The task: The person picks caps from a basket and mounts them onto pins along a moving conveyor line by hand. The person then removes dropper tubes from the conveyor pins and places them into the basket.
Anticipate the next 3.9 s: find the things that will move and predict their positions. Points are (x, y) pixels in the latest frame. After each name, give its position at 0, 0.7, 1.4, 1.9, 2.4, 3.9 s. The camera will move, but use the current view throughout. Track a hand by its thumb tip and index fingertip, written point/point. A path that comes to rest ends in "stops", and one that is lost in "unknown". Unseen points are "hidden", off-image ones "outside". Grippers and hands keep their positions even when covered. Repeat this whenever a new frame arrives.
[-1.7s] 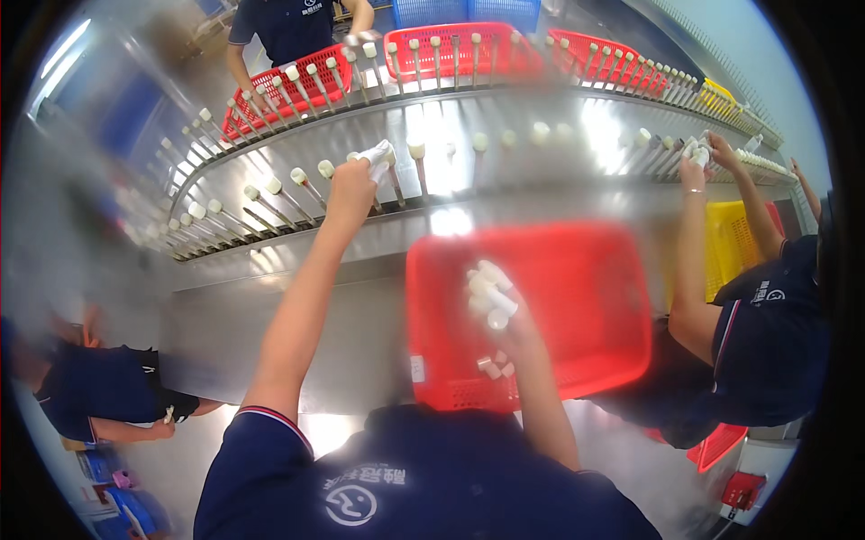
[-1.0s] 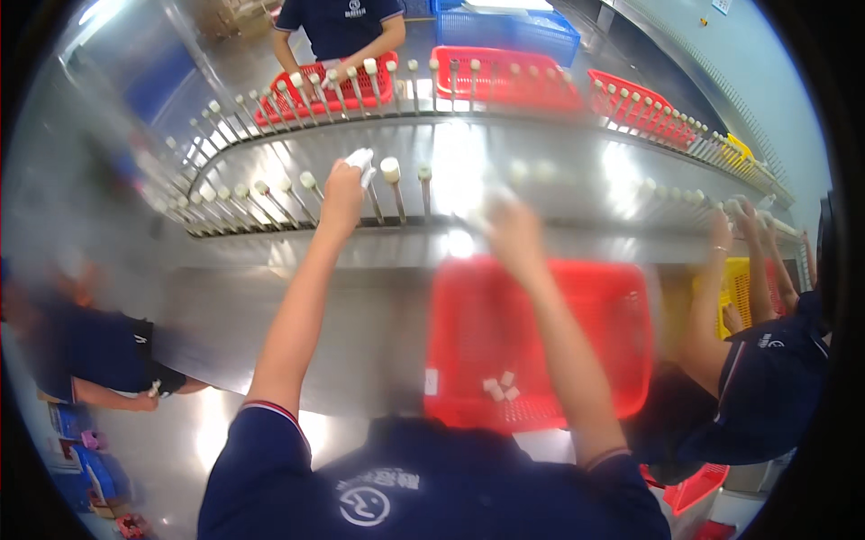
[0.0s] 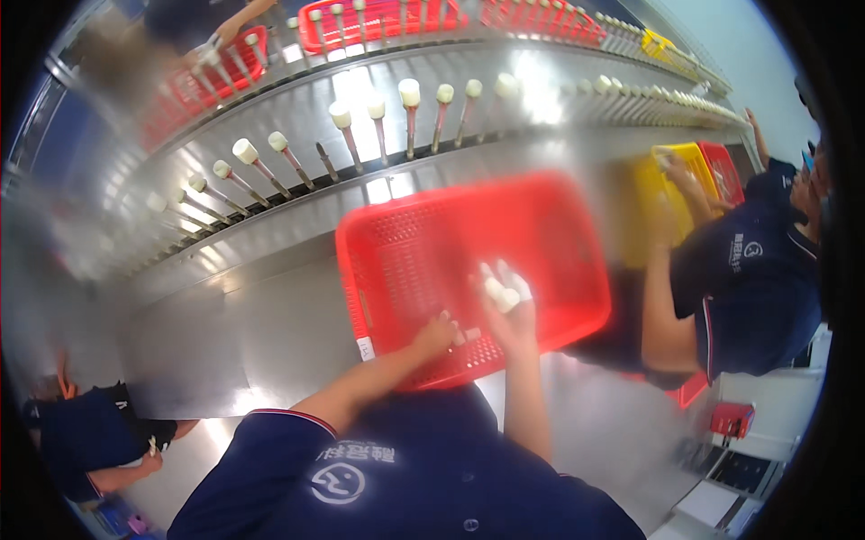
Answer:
handful of white caps: (500, 292) (232, 230) (199, 132) (185, 139) hidden hidden
handful of white caps: (464, 335) (228, 286) (101, 283) (63, 240) (61, 276) hidden
left hand: (451, 344)/(456, 324) (219, 281)/(236, 269) (100, 284)/(96, 267) (64, 234)/(61, 226) (59, 271)/(61, 259) (60, 355)/(60, 343)
right hand: (515, 274)/(504, 261) (221, 219)/(234, 200) (189, 133)/(197, 113) (179, 145)/(185, 125) (189, 249)/(194, 242) (64, 249)/(65, 243)

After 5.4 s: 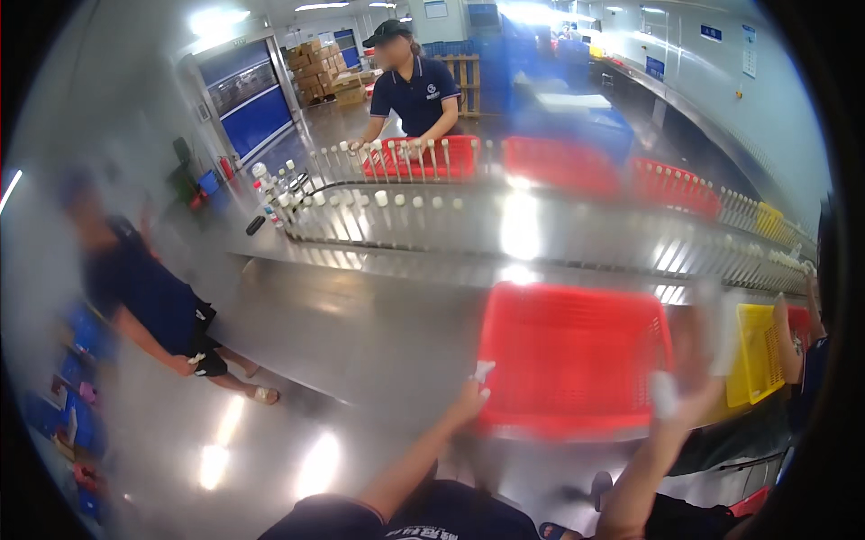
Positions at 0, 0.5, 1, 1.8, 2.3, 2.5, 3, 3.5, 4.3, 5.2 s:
red plastic basket: (574, 359) (530, 369) (470, 381) stops
capped dropper tube: hidden hidden hidden (462, 183) (519, 203) (519, 203) (519, 203) hidden hidden hidden
capped dropper tube: hidden hidden hidden hidden hidden (524, 233) (526, 258) hidden hidden hidden
capped dropper tube: hidden hidden hidden hidden hidden (591, 239) (584, 284) hidden hidden hidden
capped dropper tube: hidden hidden hidden hidden hidden hidden hidden hidden (522, 234) (562, 254)
left hand: (497, 392)/(502, 365) (426, 396)/(423, 365) (423, 248)/(413, 235) (462, 222)/(453, 220) (495, 264)/(491, 251) (529, 239)/(523, 227) (534, 261)/(530, 249) (568, 293)/(572, 280) (545, 269)/(538, 256) (569, 257)/(560, 255)

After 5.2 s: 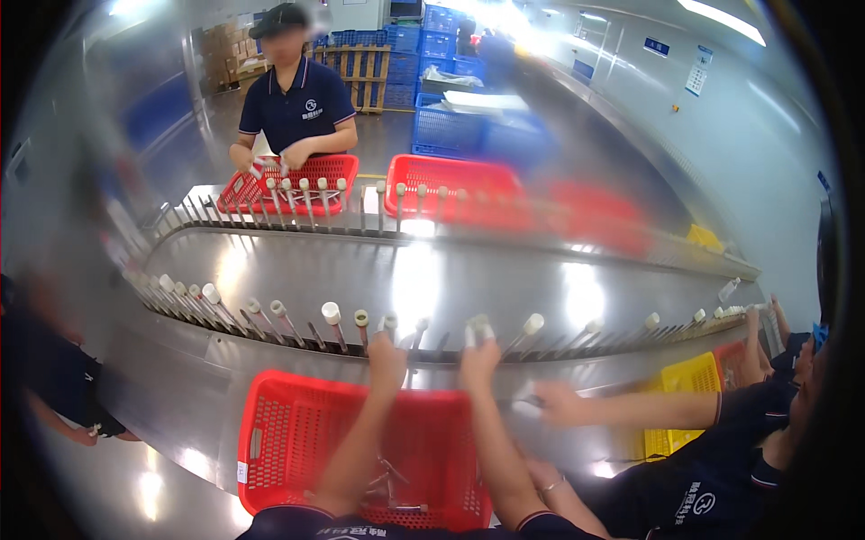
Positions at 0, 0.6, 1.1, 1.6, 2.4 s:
left hand: (404, 338)/(387, 332) (456, 339)/(462, 322) (415, 325)/(416, 315) (374, 328)/(380, 303) (281, 298)/(290, 290)
right hand: (468, 333)/(480, 320) (500, 335)/(498, 315) (473, 333)/(469, 304) (457, 320)/(448, 298) (364, 331)/(364, 304)

